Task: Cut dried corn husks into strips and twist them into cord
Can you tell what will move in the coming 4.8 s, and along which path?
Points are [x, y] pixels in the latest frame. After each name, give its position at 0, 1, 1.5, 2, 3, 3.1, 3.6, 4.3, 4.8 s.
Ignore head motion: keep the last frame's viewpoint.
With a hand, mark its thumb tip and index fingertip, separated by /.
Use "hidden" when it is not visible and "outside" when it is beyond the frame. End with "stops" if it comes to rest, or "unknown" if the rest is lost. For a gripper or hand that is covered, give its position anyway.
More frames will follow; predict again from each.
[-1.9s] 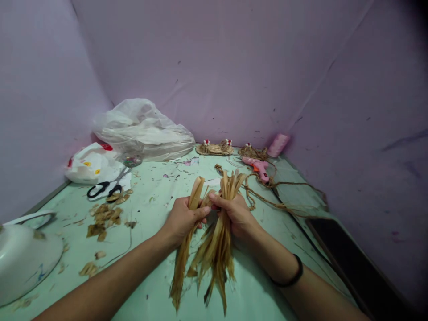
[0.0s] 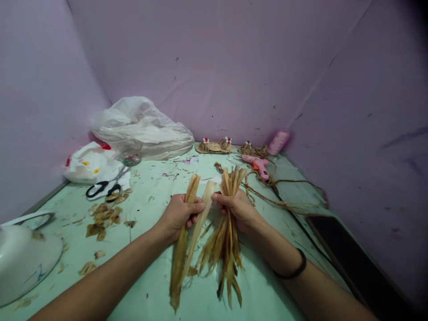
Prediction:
bundle of corn husk strips: [227, 232] [223, 237] [247, 213] [233, 232] [225, 241] [226, 241] [234, 242] [231, 245] [230, 241]
wide dried corn husk: [185, 234] [187, 238] [184, 227] [186, 239] [191, 240] [193, 241] [208, 240] [203, 244] [194, 229]
left hand: [207, 205]/[201, 208] [213, 208]/[204, 211] [202, 192]/[193, 197] [212, 206]/[204, 208] [209, 199]/[209, 204] [211, 202]/[209, 207] [203, 207]/[207, 204] [205, 207]/[201, 203] [194, 198]/[191, 199]
right hand: [212, 196]/[221, 197] [208, 208]/[208, 202] [240, 186]/[245, 180] [217, 193]/[219, 188] [205, 205]/[207, 201] [205, 207]/[211, 204] [213, 208]/[220, 202] [214, 206]/[222, 201] [213, 206]/[222, 197]

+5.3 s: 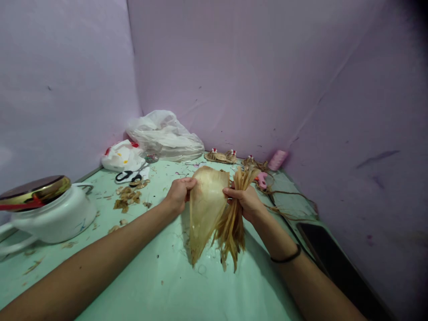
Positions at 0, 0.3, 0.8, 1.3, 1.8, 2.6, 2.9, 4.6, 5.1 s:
bundle of corn husk strips: [234, 217] [235, 216] [234, 214] [238, 210] [228, 224] [232, 210] [235, 210] hidden [239, 216]
wide dried corn husk: [206, 209] [206, 207] [208, 205] [201, 196] [204, 200] [212, 185] [215, 196] [201, 200] [199, 208]
left hand: [201, 181]/[198, 185] [202, 181]/[198, 185] [203, 178]/[201, 182] [197, 174]/[195, 177] [198, 175]/[197, 181] [203, 183]/[201, 193] [210, 187]/[209, 190] [202, 185]/[199, 187] [208, 186]/[202, 187]
right hand: [223, 190]/[232, 187] [223, 189]/[232, 188] [225, 185]/[234, 188] [231, 182]/[240, 183] [215, 192]/[219, 189] [227, 183]/[232, 184] [229, 183]/[234, 185] unknown

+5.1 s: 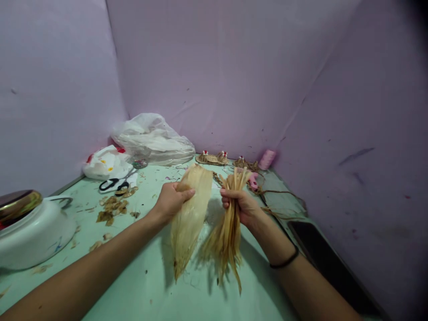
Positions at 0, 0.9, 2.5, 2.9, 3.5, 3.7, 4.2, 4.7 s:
bundle of corn husk strips: [231, 221] [220, 224] [239, 209] [242, 213] [217, 233] [216, 233] [240, 207] [245, 215]
wide dried corn husk: [190, 216] [194, 219] [191, 200] [187, 216] [196, 230] [195, 232] [191, 194] [185, 224]
left hand: [198, 192]/[193, 193] [200, 197]/[195, 201] [200, 196]/[192, 196] [203, 197]/[197, 201] [209, 206]/[202, 211] [210, 209]/[200, 213] [198, 194]/[189, 198] [200, 201]/[200, 200]
right hand: [222, 192]/[225, 188] [218, 198]/[221, 197] [240, 189]/[240, 183] [233, 185]/[238, 181] [206, 205]/[208, 198] [206, 206]/[207, 199] [241, 187]/[243, 180] [236, 187]/[241, 182]

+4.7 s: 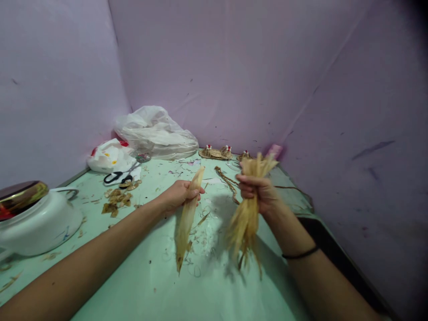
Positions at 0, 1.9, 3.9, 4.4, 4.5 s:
bundle of corn husk strips: [249, 210] [233, 207] hidden [292, 176] [286, 177]
wide dried corn husk: [187, 217] [191, 183] hidden hidden hidden
left hand: [202, 194]/[202, 193] [196, 182]/[193, 182] [233, 226]/[228, 204] [211, 271]/[217, 235] [192, 235]/[198, 214]
right hand: [240, 181]/[245, 176] [232, 183]/[233, 179] unknown

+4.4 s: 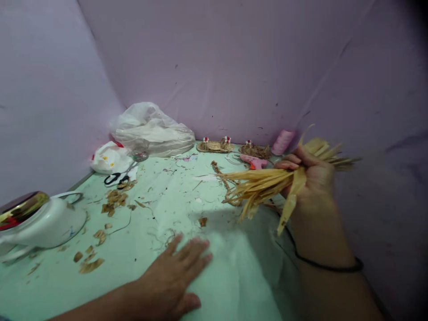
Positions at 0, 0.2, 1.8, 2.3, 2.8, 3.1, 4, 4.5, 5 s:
bundle of corn husk strips: [284, 178] [275, 180] [272, 179] [254, 184] [245, 183] [233, 168] [220, 189] [171, 200] [139, 181]
left hand: [187, 274]/[199, 238] [175, 237]/[185, 215] [172, 197]/[178, 198] [207, 205]/[215, 191] [180, 182]/[177, 166] [202, 199]/[205, 187] [201, 192]/[202, 195] [132, 161]/[133, 167] [132, 164]/[131, 167]
right hand: [294, 149]/[302, 156] [288, 150]/[296, 157] [285, 155]/[292, 162] [267, 162]/[274, 167] [264, 160]/[274, 167] [262, 158]/[267, 164] [234, 171]/[241, 174] [175, 182]/[182, 182] unknown

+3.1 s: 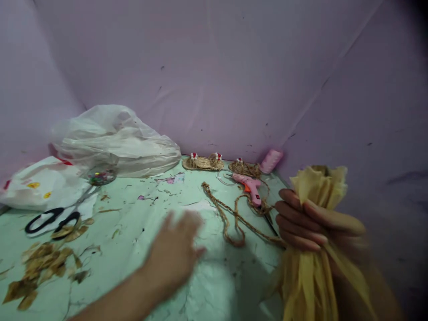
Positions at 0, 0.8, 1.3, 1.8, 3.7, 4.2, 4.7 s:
bundle of corn husk strips: [311, 254] [282, 273] [186, 269] [99, 253] stops
braided corn husk cord: [231, 217] [231, 217] [231, 217] [231, 217] [231, 217] [239, 220] [218, 221]
left hand: [197, 244]/[198, 221] [194, 232]/[196, 235] [86, 191]/[86, 199] [84, 199]/[83, 201] [146, 252]/[155, 258] [211, 243]/[207, 248] [199, 256]/[194, 278]
right hand: [305, 204]/[307, 210] [262, 219]/[265, 219] [160, 230]/[172, 226] unknown

